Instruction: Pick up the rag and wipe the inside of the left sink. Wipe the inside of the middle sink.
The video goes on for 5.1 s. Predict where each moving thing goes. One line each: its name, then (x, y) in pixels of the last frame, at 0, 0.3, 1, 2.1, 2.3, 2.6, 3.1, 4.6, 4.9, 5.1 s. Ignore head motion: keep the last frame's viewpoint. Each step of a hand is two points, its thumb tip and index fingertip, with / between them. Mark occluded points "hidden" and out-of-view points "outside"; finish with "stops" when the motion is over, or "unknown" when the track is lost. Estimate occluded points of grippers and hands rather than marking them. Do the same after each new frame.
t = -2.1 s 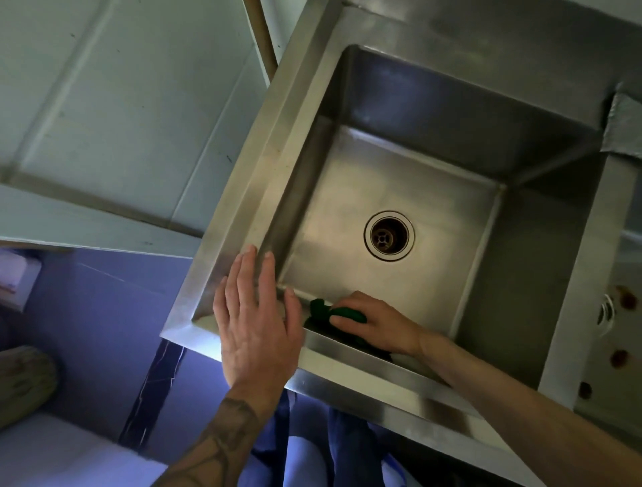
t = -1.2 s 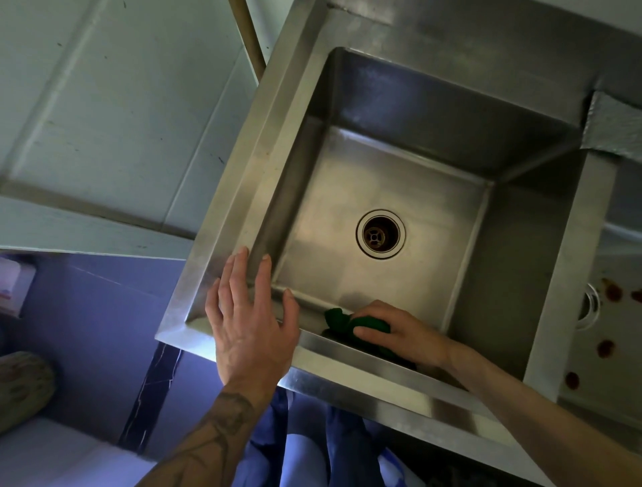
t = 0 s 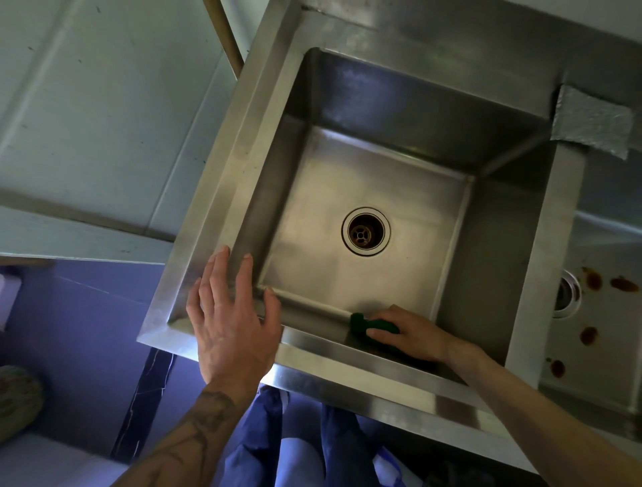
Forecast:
dark green rag: (370, 325) (374, 322) (364, 326) (439, 302) (442, 306) (437, 294) (462, 293) (499, 227) (478, 230) (490, 218)
left hand: (264, 290)/(242, 260) (262, 289)/(241, 260) (265, 291)/(243, 261) (447, 300)/(420, 287) (450, 301)/(425, 291) (449, 309)/(424, 290) (463, 291)/(454, 298) (500, 237)/(493, 234) (487, 231)/(478, 231) (491, 220)/(484, 219)
right hand: (369, 332)/(365, 327) (378, 328)/(374, 323) (361, 328)/(358, 329) (479, 293)/(461, 280) (548, 305)/(548, 287) (544, 289)/(562, 273) (547, 289)/(565, 274) (540, 288)/(556, 278) (539, 288)/(554, 278) (537, 290)/(551, 280)

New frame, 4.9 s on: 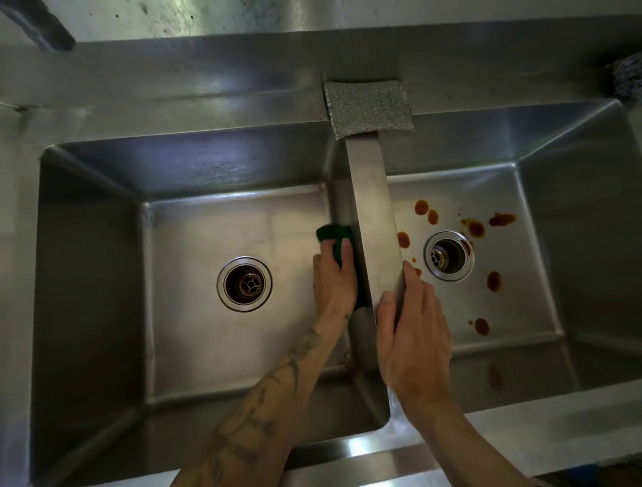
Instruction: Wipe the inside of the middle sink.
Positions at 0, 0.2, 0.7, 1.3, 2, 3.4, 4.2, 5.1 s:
dark green rag: (337, 241) (341, 226) (333, 218) (336, 172) (332, 223) (405, 287) (416, 199) (409, 198)
left hand: (342, 240)/(341, 240) (340, 228)/(339, 227) (336, 214)/(332, 215) (337, 169)/(337, 173) (337, 227)/(331, 224) (406, 259)/(388, 248) (394, 191)/(384, 178) (388, 222)/(362, 192)
right hand: (384, 294)/(404, 270) (384, 296)/(403, 273) (384, 297)/(404, 276) (381, 293)/(401, 274) (385, 296)/(401, 275) (462, 271)/(452, 235) (421, 201)/(425, 184) (396, 209)/(409, 191)

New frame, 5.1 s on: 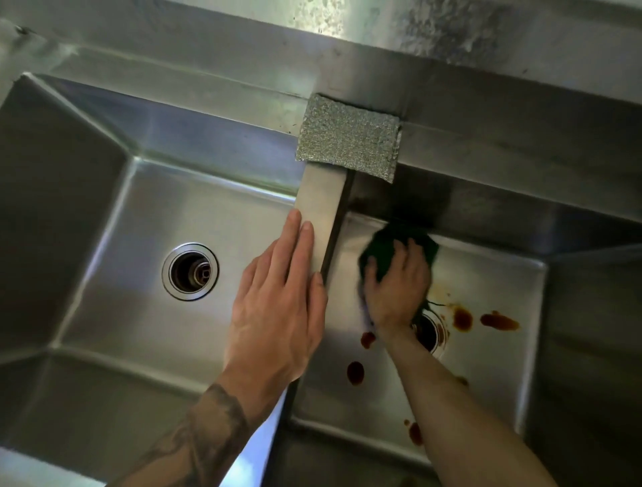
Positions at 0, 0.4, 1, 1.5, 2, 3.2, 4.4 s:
dark green rag: (394, 253) (390, 250) (363, 274) (388, 251) (379, 252) (359, 312) (347, 362)
left hand: (313, 274)/(301, 228) (312, 276)/(300, 229) (311, 276)/(301, 228) (312, 276)/(301, 228) (311, 274)/(301, 228) (292, 353)/(285, 301) (292, 353)/(284, 301)
right hand: (374, 259)/(398, 245) (369, 254)/(389, 238) (338, 293)/(345, 266) (374, 261)/(385, 241) (359, 256)/(372, 237) (345, 329)/(349, 300) (327, 395)/(323, 360)

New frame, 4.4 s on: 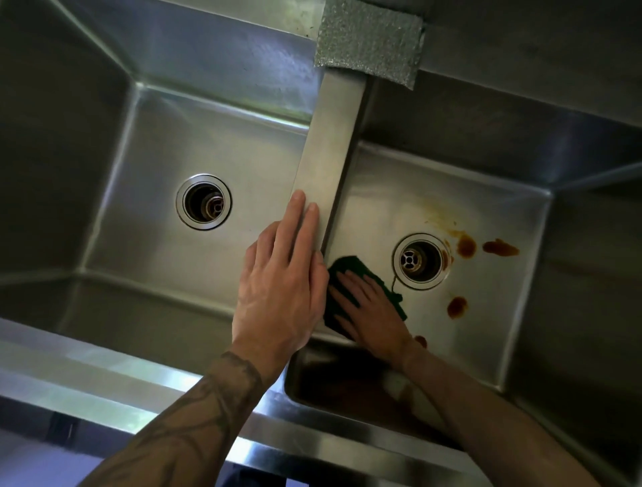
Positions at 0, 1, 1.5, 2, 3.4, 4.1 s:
dark green rag: (356, 286) (360, 314) (376, 299) (400, 308) (410, 320) (422, 302)
right hand: (338, 314)/(334, 284) (353, 343)/(340, 317) (364, 322)/(357, 294) (389, 331)/(383, 302) (401, 342)/(392, 313) (409, 323)/(412, 293)

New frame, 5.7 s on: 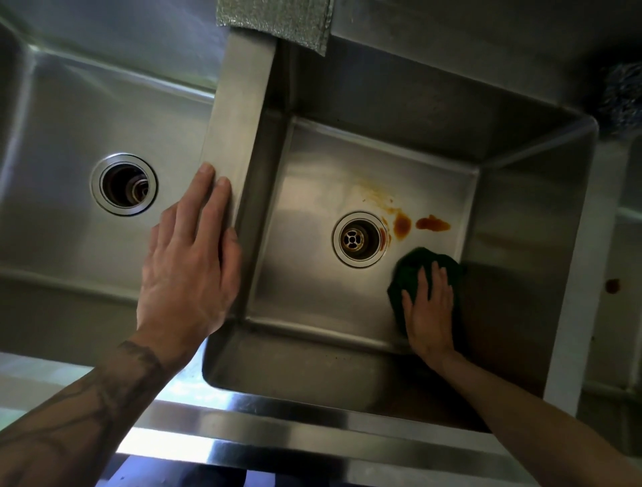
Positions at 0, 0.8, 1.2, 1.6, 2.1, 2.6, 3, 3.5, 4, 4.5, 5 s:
dark green rag: (422, 280) (416, 239) (420, 227) (433, 234) (418, 218) (387, 240) (394, 255) (423, 205) (423, 195) (373, 178) (338, 213)
right hand: (405, 294)/(422, 272) (399, 245)/(418, 232) (405, 237)/(418, 222) (419, 238)/(436, 226) (399, 223)/(416, 213) (373, 253)/(386, 231) (383, 269)/(391, 244) (410, 212)/(422, 198) (410, 204)/(422, 189) (364, 193)/(370, 173) (327, 232)/(328, 208)

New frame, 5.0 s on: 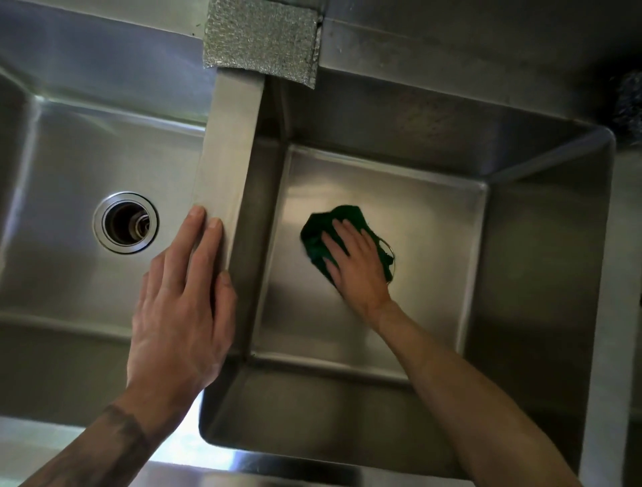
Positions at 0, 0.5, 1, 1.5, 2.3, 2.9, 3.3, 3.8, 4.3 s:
dark green rag: (341, 238) (355, 256) (385, 231) (410, 226) (292, 169) (283, 147) (278, 160) (285, 144) (267, 167)
right hand: (332, 258)/(331, 234) (352, 295)/(346, 266) (367, 258)/(373, 236) (410, 258)/(417, 234) (285, 167)/(287, 160) (276, 142)/(288, 129) (268, 155)/(278, 139) (278, 132)/(284, 125) (266, 170)/(272, 155)

